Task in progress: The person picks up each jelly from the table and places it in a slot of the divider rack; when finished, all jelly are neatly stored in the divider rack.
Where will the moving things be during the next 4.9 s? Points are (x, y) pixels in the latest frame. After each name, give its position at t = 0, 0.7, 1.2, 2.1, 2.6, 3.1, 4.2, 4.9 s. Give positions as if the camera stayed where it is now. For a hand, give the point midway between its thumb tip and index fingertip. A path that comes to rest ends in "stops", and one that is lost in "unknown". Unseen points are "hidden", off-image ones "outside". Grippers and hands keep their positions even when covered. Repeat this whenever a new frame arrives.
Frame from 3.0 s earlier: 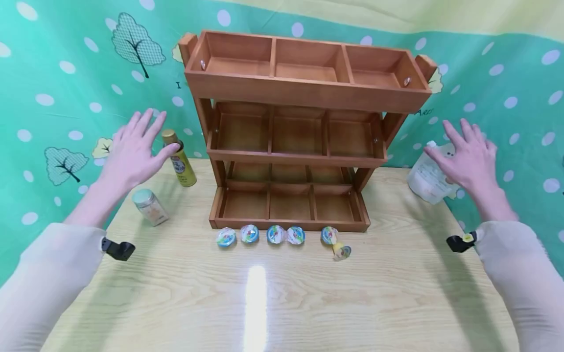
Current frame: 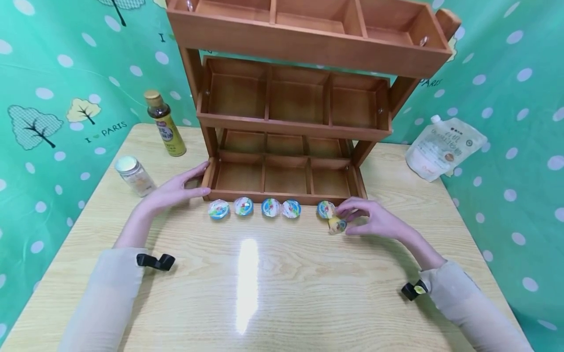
small jelly cup: (337, 225) (337, 226) (335, 225) (338, 229) (336, 232) (336, 225) (323, 182) (287, 170)
right hand: (338, 224) (334, 231) (333, 234) (333, 232) (332, 236) (334, 229) (320, 184) (284, 172)

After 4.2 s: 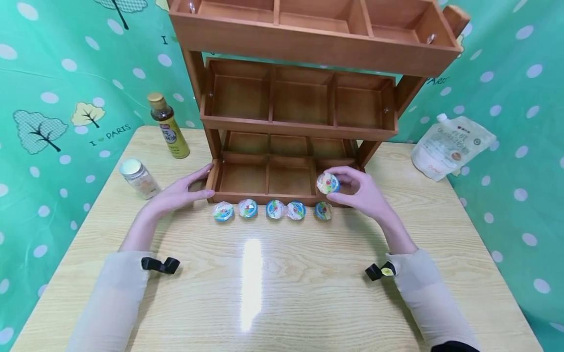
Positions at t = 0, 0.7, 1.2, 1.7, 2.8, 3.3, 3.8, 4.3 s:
small jelly cup: (328, 183) (291, 171) (273, 163) (254, 156) (234, 163) (232, 169) stops
right hand: (325, 185) (288, 173) (269, 164) (250, 156) (229, 164) (226, 169) (234, 160) (258, 159)

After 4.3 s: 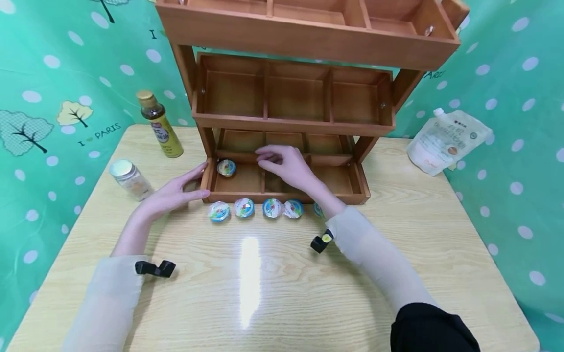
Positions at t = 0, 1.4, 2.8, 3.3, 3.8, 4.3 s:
small jelly cup: (317, 209) (317, 209) (321, 208) (321, 209) (322, 204) (317, 188)
right hand: (253, 158) (315, 195) (319, 213) (319, 213) (320, 208) (316, 192)

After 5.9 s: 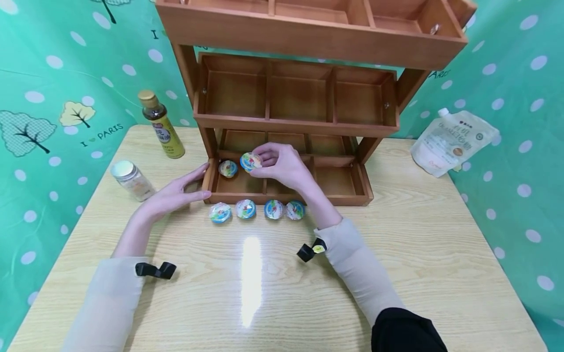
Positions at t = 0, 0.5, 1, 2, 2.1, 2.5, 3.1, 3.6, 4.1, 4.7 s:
small jelly cup: (250, 162) (245, 172) (244, 176) stops
right hand: (247, 164) (241, 173) (239, 178) (239, 180) (239, 180) (240, 177) (253, 177) (271, 192) (289, 204) (296, 205)

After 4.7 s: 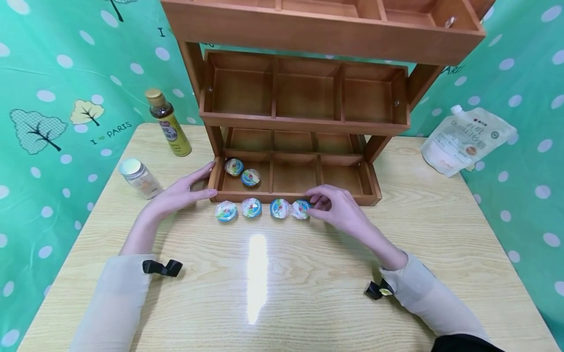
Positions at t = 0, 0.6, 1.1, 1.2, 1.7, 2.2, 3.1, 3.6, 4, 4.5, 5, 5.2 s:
small jelly cup: (300, 209) (301, 209) (301, 210) (301, 210) (301, 211) (301, 214) (302, 186) (298, 169) (286, 161) (285, 160) (284, 166) (284, 167)
right hand: (302, 205) (300, 212) (297, 213) (297, 213) (296, 213) (296, 215) (297, 189) (293, 171) (283, 162) (281, 161) (280, 167) (280, 168)

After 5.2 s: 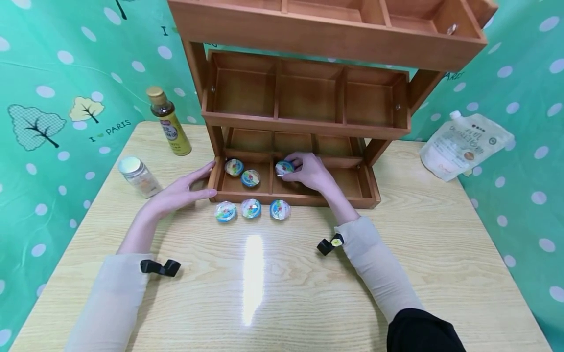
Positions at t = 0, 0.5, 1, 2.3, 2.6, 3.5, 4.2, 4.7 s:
right hand: (280, 169) (278, 172) (278, 172) (286, 187) (284, 197) (282, 210) (275, 213) (274, 215)

